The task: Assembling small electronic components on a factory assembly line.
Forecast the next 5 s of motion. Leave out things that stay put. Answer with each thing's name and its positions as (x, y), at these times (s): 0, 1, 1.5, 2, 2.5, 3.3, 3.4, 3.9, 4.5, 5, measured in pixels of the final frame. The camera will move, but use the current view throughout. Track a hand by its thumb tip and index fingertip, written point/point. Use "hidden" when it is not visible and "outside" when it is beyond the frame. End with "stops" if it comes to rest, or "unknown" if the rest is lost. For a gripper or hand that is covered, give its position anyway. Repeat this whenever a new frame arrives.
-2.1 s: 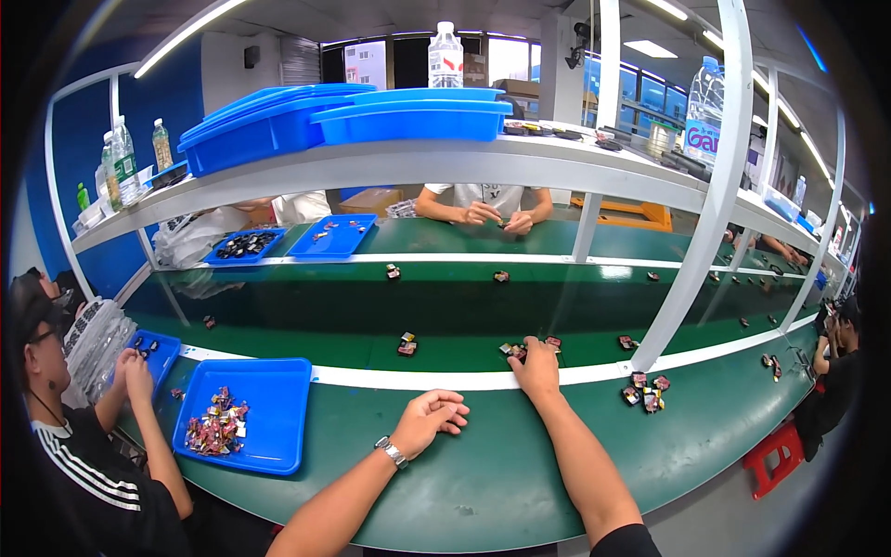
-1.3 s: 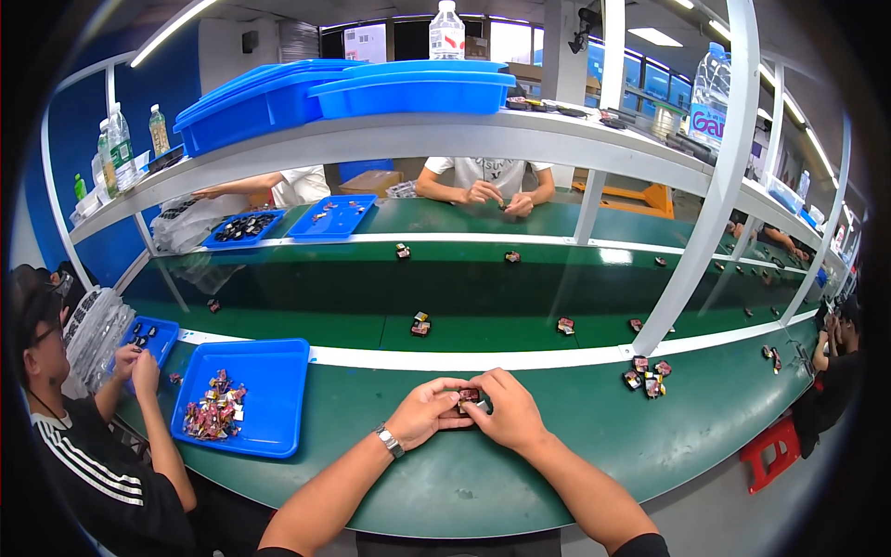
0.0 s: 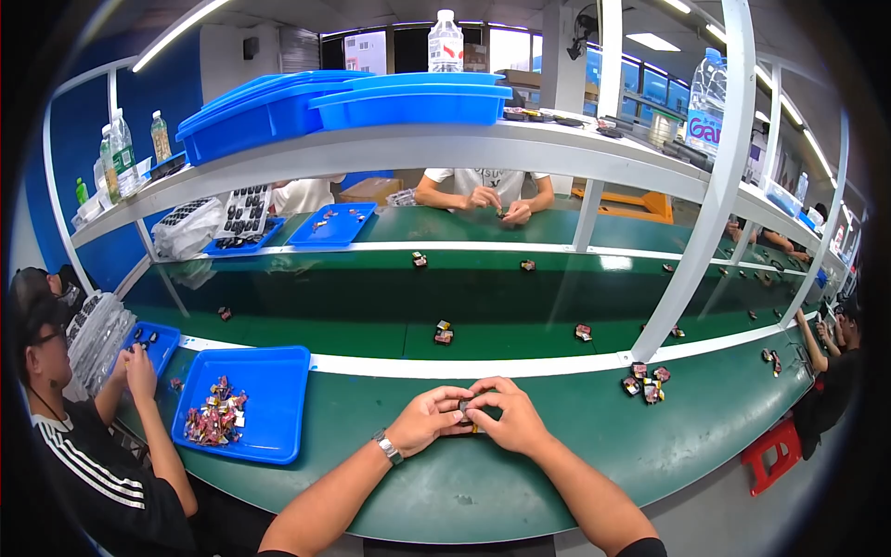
small black module with red circuit board: (468, 411) (490, 401) (486, 396) (495, 395) (503, 397) (492, 398) (489, 398) (490, 402) (499, 401) (503, 398)

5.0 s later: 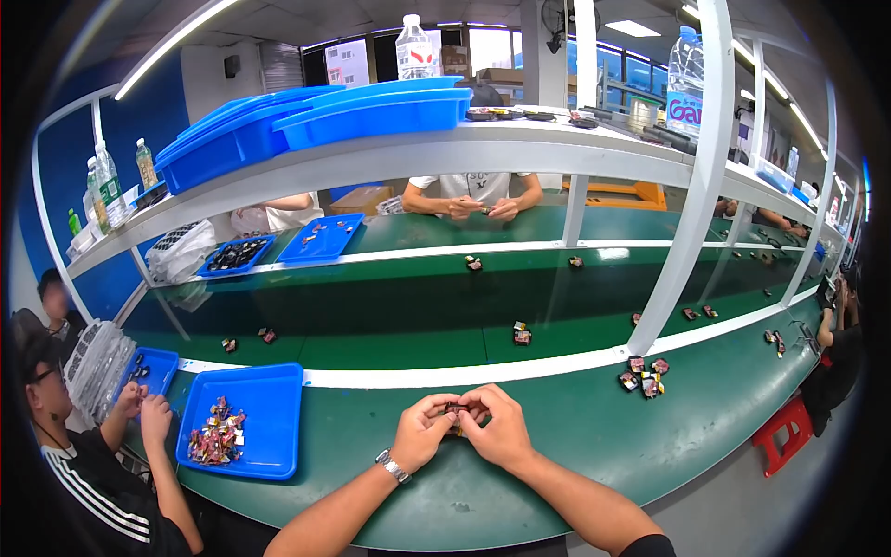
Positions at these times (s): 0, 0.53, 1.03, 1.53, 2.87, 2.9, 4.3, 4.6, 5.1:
small black module with red circuit board: (457, 414) (480, 346) (498, 347) stops
small black module with red circuit board: (522, 334) (522, 334) (539, 327) (456, 429) (460, 420) (460, 420) (460, 411) stops
left hand: (453, 415)/(457, 400) (442, 406)/(447, 396) (441, 405)/(447, 399) (445, 404)/(468, 414) (457, 425)/(465, 403) (456, 424)/(465, 403) (449, 412)/(457, 401) stops
right hand: (464, 411)/(464, 401) (482, 339)/(490, 334) (532, 337)/(549, 325) (473, 438)/(456, 396) (470, 425)/(468, 417) (470, 425)/(468, 418) (462, 423)/(455, 413) stops

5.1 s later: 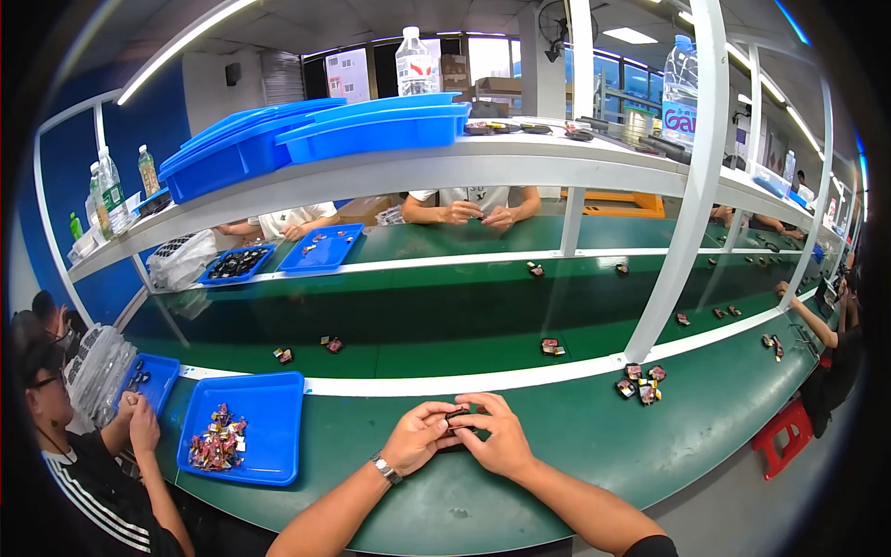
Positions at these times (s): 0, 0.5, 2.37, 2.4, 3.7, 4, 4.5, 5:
small black module with red circuit board: (457, 418) (441, 423) (444, 428) (446, 425) (532, 349) stops
small black module with red circuit board: (331, 344) (331, 344) (331, 344) (331, 344) (443, 403) (447, 423) stops
left hand: (444, 421)/(453, 409) (448, 418)/(457, 406) (448, 419)/(451, 405) (447, 418)/(450, 403) (439, 406)/(439, 378) (456, 425)/(445, 406) (444, 423)/(453, 408) (446, 429)/(453, 412)
right hand: (462, 431)/(453, 420) (464, 424)/(461, 413) (464, 414)/(465, 403) (468, 408)/(470, 398) (449, 407)/(450, 401) (461, 411)/(457, 404) (461, 424)/(456, 414) (463, 435)/(460, 428)

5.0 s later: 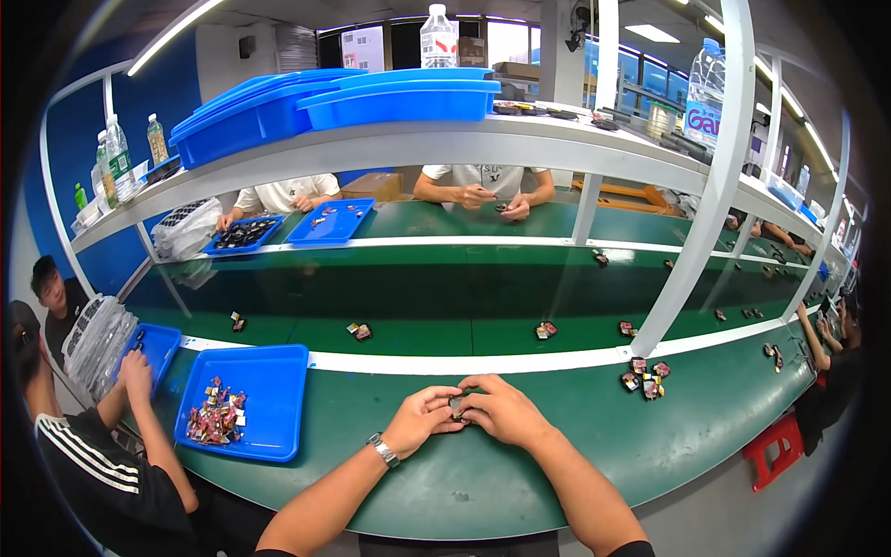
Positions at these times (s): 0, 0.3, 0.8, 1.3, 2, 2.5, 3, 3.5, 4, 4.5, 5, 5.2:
small black module with red circuit board: (459, 407) (459, 404) (459, 404) (461, 398) (435, 408) (406, 401) (444, 394) (455, 394) (458, 402) (466, 399) (503, 343) (503, 333)
left hand: (451, 409)/(460, 392) (453, 413)/(461, 394) (448, 405)/(458, 392) (447, 404)/(455, 391) (462, 399)/(473, 387) (439, 398)/(451, 387) (445, 402)/(453, 389) (444, 402)/(453, 390) (445, 401)/(451, 391) (447, 407)/(452, 391) (435, 388)/(442, 378) (429, 386)/(436, 379)
right hand: (468, 417)/(466, 409) (466, 417)/(462, 409) (462, 413)/(457, 405) (458, 416)/(451, 404) (472, 409)/(466, 401) (453, 414)/(446, 401) (459, 410)/(459, 401) (458, 405)/(459, 398) (459, 400)/(461, 391) (460, 403)/(462, 394) (517, 337)/(520, 333) (515, 326)/(524, 317)

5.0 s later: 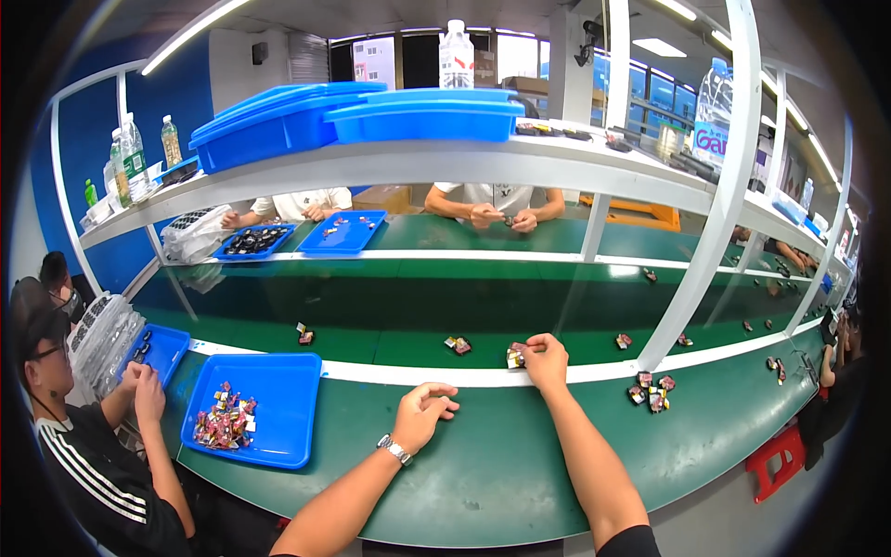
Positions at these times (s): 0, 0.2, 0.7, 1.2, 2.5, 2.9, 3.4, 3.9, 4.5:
small black module with red circuit board: (458, 345) (458, 345) (465, 361) (457, 429) (456, 409) (457, 410) (459, 409) (475, 407) (474, 405)
left hand: (445, 400)/(451, 390) (439, 398)/(446, 392) (427, 375)/(436, 376) (451, 398)/(467, 399) (462, 405)/(469, 397) (461, 407)/(469, 398) (465, 418)/(472, 397) (463, 412)/(470, 395) (457, 407)/(464, 396)
right hand: (525, 350)/(528, 347) (523, 339)/(532, 331) (465, 366)/(474, 340) (473, 425)/(459, 393) (477, 421)/(471, 411) (477, 421)/(474, 412) (476, 417)/(473, 412) (472, 417)/(471, 410) (468, 417)/(465, 407)

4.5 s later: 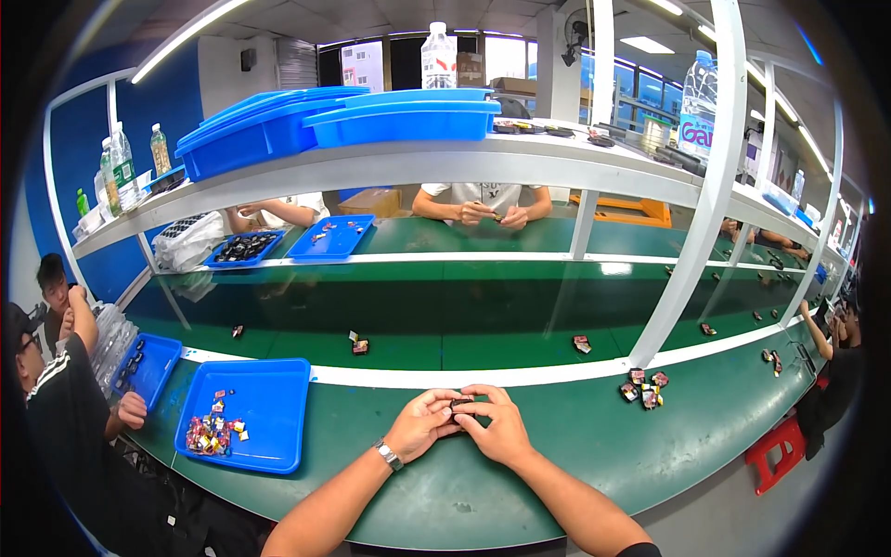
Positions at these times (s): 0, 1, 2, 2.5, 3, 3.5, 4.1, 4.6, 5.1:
small black module with red circuit board: (461, 405) (465, 402) (459, 407) (466, 412) (506, 374) (502, 364) (491, 361) (524, 365) (524, 365)
small black module with red circuit board: (359, 344) (359, 344) (359, 344) (359, 344) (359, 344) (359, 344) (359, 344) (359, 344) (449, 345)
left hand: (450, 409)/(457, 397) (446, 403)/(453, 392) (452, 406)/(455, 396) (456, 411)/(459, 400) (393, 528)/(404, 524) outside (178, 376)/(173, 371) (390, 441)/(393, 452) (419, 394)/(421, 399)
right hand: (462, 418)/(458, 408) (463, 416)/(458, 404) (461, 412)/(462, 403) (469, 407)/(468, 399) (516, 366)/(517, 362) (538, 360)/(537, 354) (546, 369)/(545, 354) (481, 395)/(487, 377) (447, 357)/(466, 342)

